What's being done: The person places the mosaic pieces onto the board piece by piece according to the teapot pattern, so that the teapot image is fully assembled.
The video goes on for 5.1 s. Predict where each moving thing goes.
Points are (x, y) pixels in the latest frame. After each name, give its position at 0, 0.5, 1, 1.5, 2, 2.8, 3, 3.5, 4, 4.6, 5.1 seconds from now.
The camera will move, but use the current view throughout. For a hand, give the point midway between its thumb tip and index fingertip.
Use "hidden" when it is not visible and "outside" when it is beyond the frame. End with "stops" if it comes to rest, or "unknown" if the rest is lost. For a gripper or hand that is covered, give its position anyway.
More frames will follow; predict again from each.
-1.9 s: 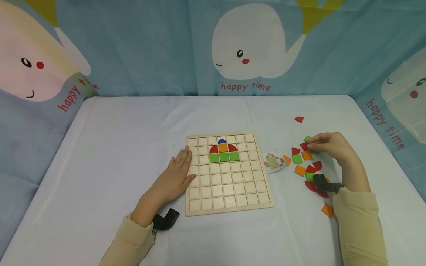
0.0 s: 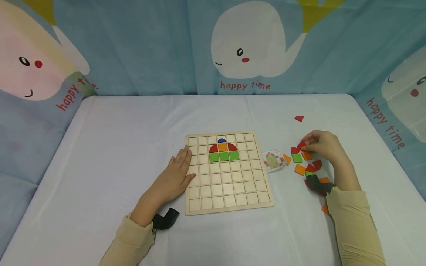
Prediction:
red quarter-circle mosaic piece: (302, 145) (298, 139) (279, 143) (261, 145) (249, 149) (244, 155) stops
right hand: (300, 145) (296, 139) (277, 143) (259, 145) (247, 148) (240, 154) (240, 154) (241, 153) (242, 152) (258, 143) (274, 142)

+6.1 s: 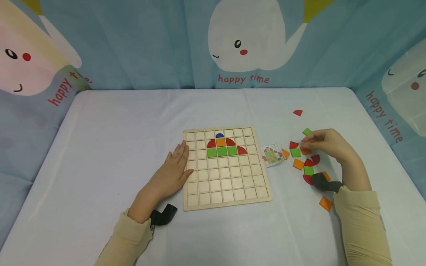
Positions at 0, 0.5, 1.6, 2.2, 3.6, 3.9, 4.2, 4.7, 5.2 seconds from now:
orange square mosaic piece: (306, 151) (306, 150) (306, 150) (306, 150) (305, 139) (300, 137) (295, 136) (283, 135) (269, 133)
right hand: (300, 145) (304, 148) (305, 150) (304, 150) (304, 140) (301, 137) (296, 136) (283, 135) (268, 133)

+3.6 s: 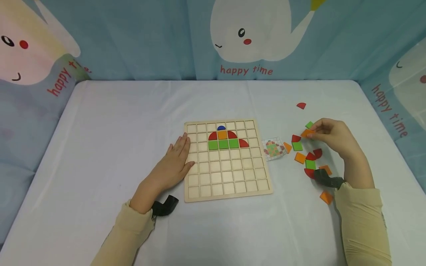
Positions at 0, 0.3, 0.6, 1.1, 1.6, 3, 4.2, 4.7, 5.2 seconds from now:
orange square mosaic piece: (308, 134) (303, 131) (298, 131) (286, 130) (272, 127) (216, 153) stops
right hand: (307, 134) (304, 131) (299, 131) (285, 129) (270, 127) (214, 153) (211, 155) (213, 154) (239, 145)

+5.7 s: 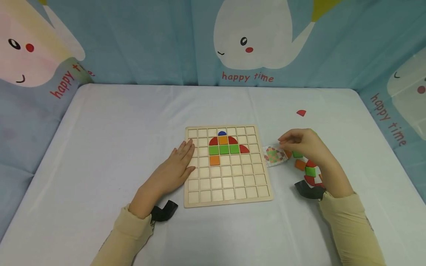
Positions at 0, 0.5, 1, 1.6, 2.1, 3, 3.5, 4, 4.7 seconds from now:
green square mosaic piece: (298, 154) (298, 154) (298, 154) (298, 153) (297, 153) (292, 143) (262, 142) (241, 149) (226, 156)
right hand: (277, 144) (292, 147) (297, 150) (298, 153) (297, 154) (292, 145) (261, 144) (240, 149) (224, 156)

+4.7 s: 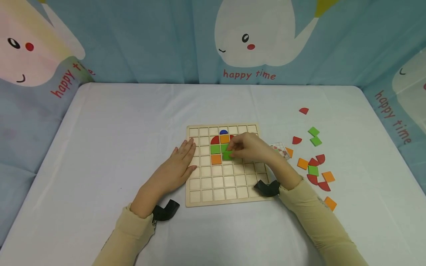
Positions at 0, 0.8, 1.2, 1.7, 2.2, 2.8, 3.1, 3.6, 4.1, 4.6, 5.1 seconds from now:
right hand: (225, 155) (224, 157) (224, 157) (224, 157) (252, 140) (289, 150) (286, 153) (289, 154) (290, 153) (291, 154) (292, 148)

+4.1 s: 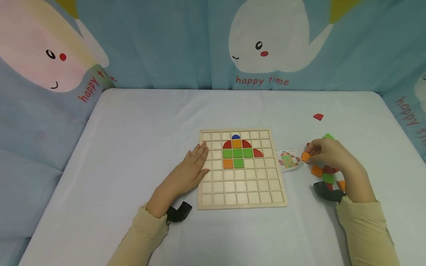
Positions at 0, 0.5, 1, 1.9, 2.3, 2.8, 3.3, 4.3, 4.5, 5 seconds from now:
orange square mosaic piece: (306, 157) (306, 157) (306, 152) (275, 160) (255, 160) (250, 163) stops
right hand: (304, 159) (304, 160) (305, 153) (274, 160) (253, 160) (247, 161) (247, 162) (272, 157) (281, 157) (304, 157)

